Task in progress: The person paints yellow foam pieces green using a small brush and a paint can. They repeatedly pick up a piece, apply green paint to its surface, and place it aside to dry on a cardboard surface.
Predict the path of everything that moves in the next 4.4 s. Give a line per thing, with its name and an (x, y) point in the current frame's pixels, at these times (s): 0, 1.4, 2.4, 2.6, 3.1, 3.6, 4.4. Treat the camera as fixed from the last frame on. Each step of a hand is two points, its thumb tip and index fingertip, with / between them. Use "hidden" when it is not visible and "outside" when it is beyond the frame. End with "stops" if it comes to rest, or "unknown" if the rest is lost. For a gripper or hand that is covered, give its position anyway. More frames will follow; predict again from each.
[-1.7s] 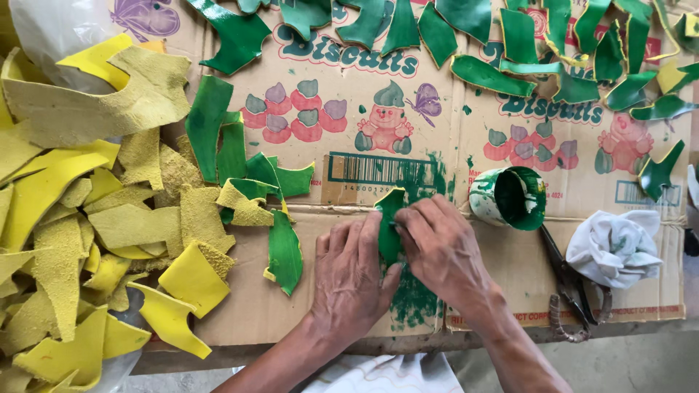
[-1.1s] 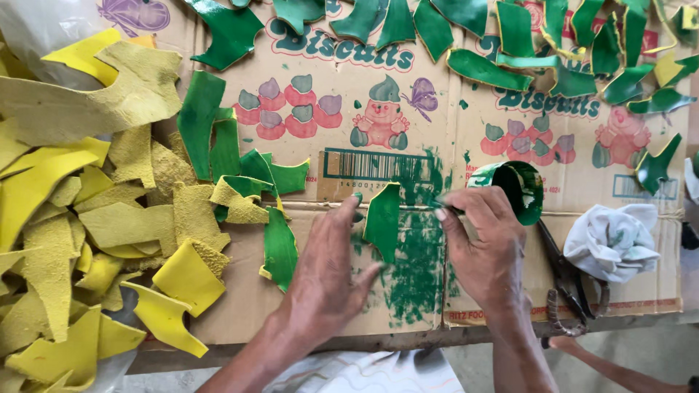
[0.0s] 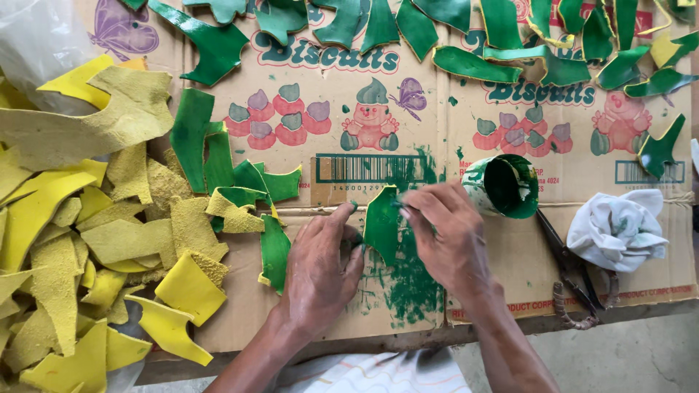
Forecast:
wide notched green foam piece: (381, 224) (389, 260) (390, 255) (394, 255) (392, 253) (397, 266) (389, 225)
small green paint sponge: (398, 204) (381, 231) (412, 292) (422, 258) (405, 262) (390, 239) (381, 215)
left hand: (356, 253)/(348, 203) (367, 282)/(353, 212) (358, 228)/(394, 212) (369, 226)/(401, 216) (372, 220)/(395, 217) (376, 230)/(396, 224) (369, 190)/(396, 176)
right hand: (405, 210)/(404, 199) (390, 236)/(389, 226) (419, 304)/(413, 292) (428, 263)/(426, 255) (419, 273)/(410, 263) (410, 254)/(398, 241) (395, 222)/(387, 211)

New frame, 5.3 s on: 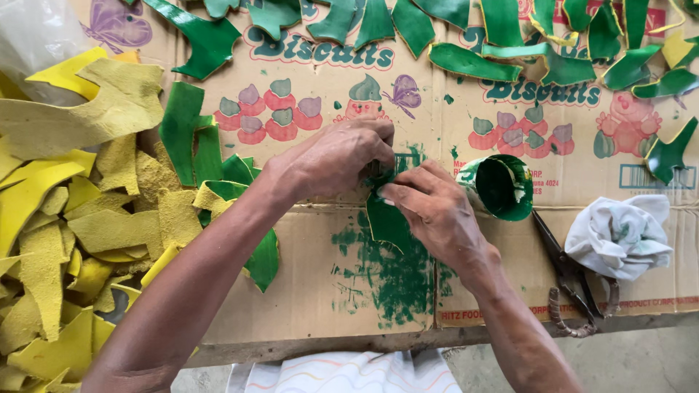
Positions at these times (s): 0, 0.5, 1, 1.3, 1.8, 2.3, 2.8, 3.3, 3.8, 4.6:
wide notched green foam piece: (386, 221) (393, 215) (401, 208) (406, 211) (359, 154) (307, 75) (313, 52) (281, 72) stops
leaf-shaped green foam piece: (263, 261) (263, 261) (263, 261) (263, 261) (263, 261) (263, 261) (263, 261) (263, 261) (334, 264) (379, 241)
small green paint sponge: (379, 192) (448, 283) (441, 282) (439, 278) (424, 268) (404, 260) (411, 258) (408, 249) (423, 243) (448, 246)
left hand: (361, 179)/(387, 174) (375, 221)/(384, 151) (387, 234)/(396, 164) (372, 230)/(446, 189) (350, 179)/(380, 117) (315, 107)/(301, 24) (313, 108)/(318, 44) (251, 251)/(260, 218) (324, 275)/(301, 230) (340, 243)/(352, 218)
right hand: (397, 203)/(386, 193) (460, 294)/(457, 282) (444, 291)/(446, 282) (444, 288)/(446, 278) (429, 277)/(434, 266) (409, 269)/(414, 257) (413, 268)/(417, 257) (410, 262)/(416, 243) (423, 254)/(427, 239) (451, 256)/(459, 240)

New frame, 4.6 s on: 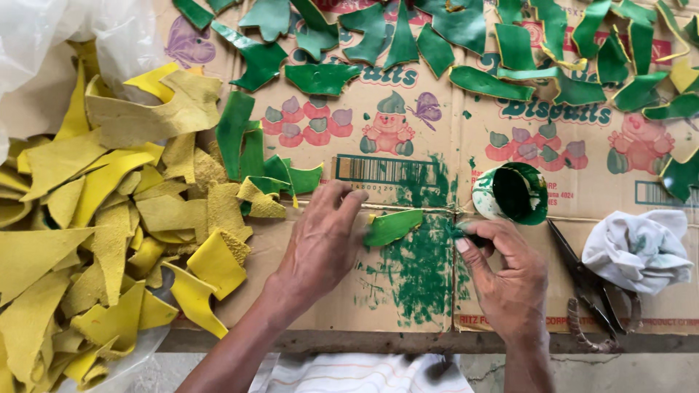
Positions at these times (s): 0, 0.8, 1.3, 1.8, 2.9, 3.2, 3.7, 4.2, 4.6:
leaf-shaped green foam piece: (392, 227) (385, 203) (378, 211) (374, 215) (388, 222) (388, 224) (389, 223) (383, 220) (383, 221)
small green paint sponge: (457, 231) (427, 208) (380, 183) (367, 203) (504, 182) (512, 179) (420, 203) (393, 201) (416, 235)
left hand: (356, 224)/(368, 201) (373, 232)/(384, 210) (356, 254)/(377, 225) (359, 240)/(350, 208) (357, 247)/(373, 232) (356, 248)/(372, 233) (360, 247)/(373, 233) (350, 252)/(370, 233) (349, 253)/(372, 237)
right hand: (459, 241)/(466, 226) (431, 219)/(437, 203) (391, 193)/(386, 178) (382, 217)/(371, 197) (520, 192)/(508, 176) (528, 190)/(522, 175) (428, 213)/(425, 200) (405, 208)/(397, 198) (418, 245)/(414, 235)

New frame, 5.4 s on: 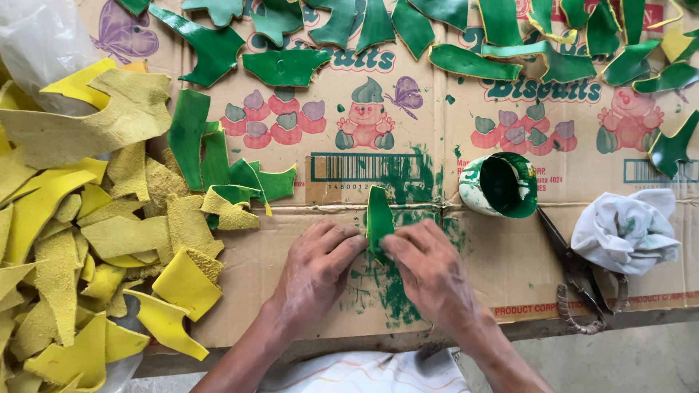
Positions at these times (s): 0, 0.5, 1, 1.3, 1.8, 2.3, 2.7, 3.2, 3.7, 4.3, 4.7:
small green paint sponge: (380, 246) (392, 197) (362, 201) (371, 232) (371, 239) (401, 221) (371, 194) (404, 244) (372, 210) (389, 187) (389, 283)
right hand: (393, 252)/(387, 240) (399, 207)/(398, 193) (373, 208)/(366, 196) (386, 245)/(376, 229) (389, 255)/(378, 238) (406, 235)/(402, 225) (383, 202)/(376, 192) (411, 255)/(405, 247) (379, 219)/(378, 207) (398, 197)/(394, 183) (403, 295)/(391, 281)

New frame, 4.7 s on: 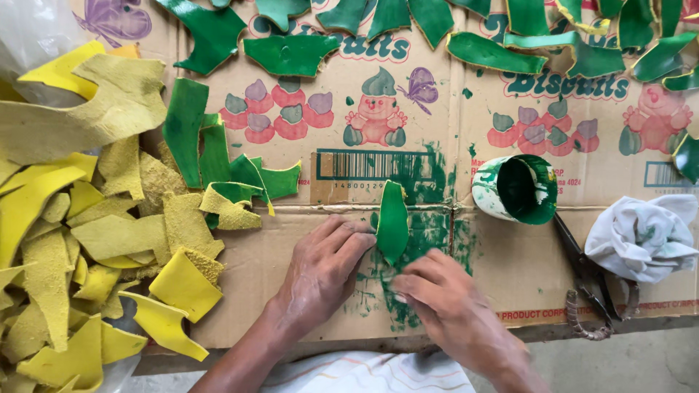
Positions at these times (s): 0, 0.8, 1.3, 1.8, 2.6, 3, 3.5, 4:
leaf-shaped green foam piece: (392, 223) (388, 221) (390, 226) (389, 225) (390, 220) (385, 231) (393, 229) (425, 254)
small green paint sponge: (392, 287) (388, 297) (388, 180) (400, 187) (409, 264) (375, 188) (393, 306) (417, 298)
right hand: (406, 300)/(395, 285) (403, 299)/(392, 289) (395, 187)/(394, 174) (412, 198)/(408, 185) (416, 279)/(409, 270) (383, 192)/(383, 179) (403, 316)/(397, 303) (423, 303)/(427, 292)

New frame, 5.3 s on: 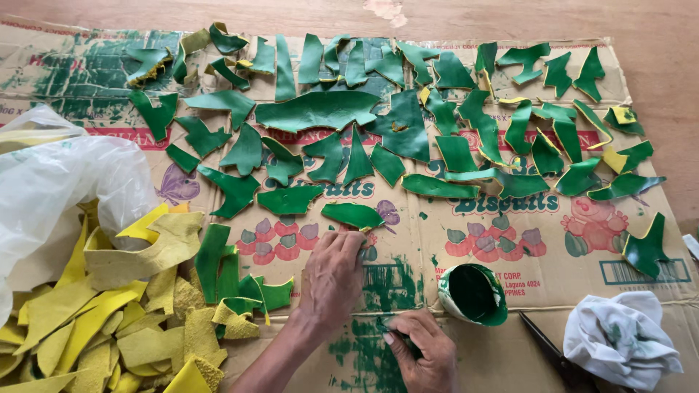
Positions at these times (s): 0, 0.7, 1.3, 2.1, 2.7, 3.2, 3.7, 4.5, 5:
leaf-shaped green foam piece: (352, 215) (356, 201) stops
long curved green foam piece: (211, 259) (211, 259) (211, 259) (308, 272) (377, 344) (370, 341) (347, 327) (345, 328) (341, 323)
small green paint sponge: (384, 326) (383, 328) (377, 326) (393, 340) (420, 354) (424, 353) (417, 352) (403, 337) (409, 338)
left hand: (359, 256)/(362, 240) (364, 246)/(373, 222) (285, 287)/(276, 260) (299, 304)/(314, 280) (361, 338)/(383, 317) (358, 341)/(370, 338) (358, 375)/(375, 334) (367, 389)/(373, 345) (384, 365)/(386, 318)
right hand: (388, 333)/(392, 323) (386, 334)/(389, 325) (380, 332)/(385, 322) (393, 348)/(397, 337) (421, 361)/(426, 351) (425, 359)/(430, 349) (418, 360)/(422, 349) (406, 345)/(412, 333) (410, 345)/(416, 333)

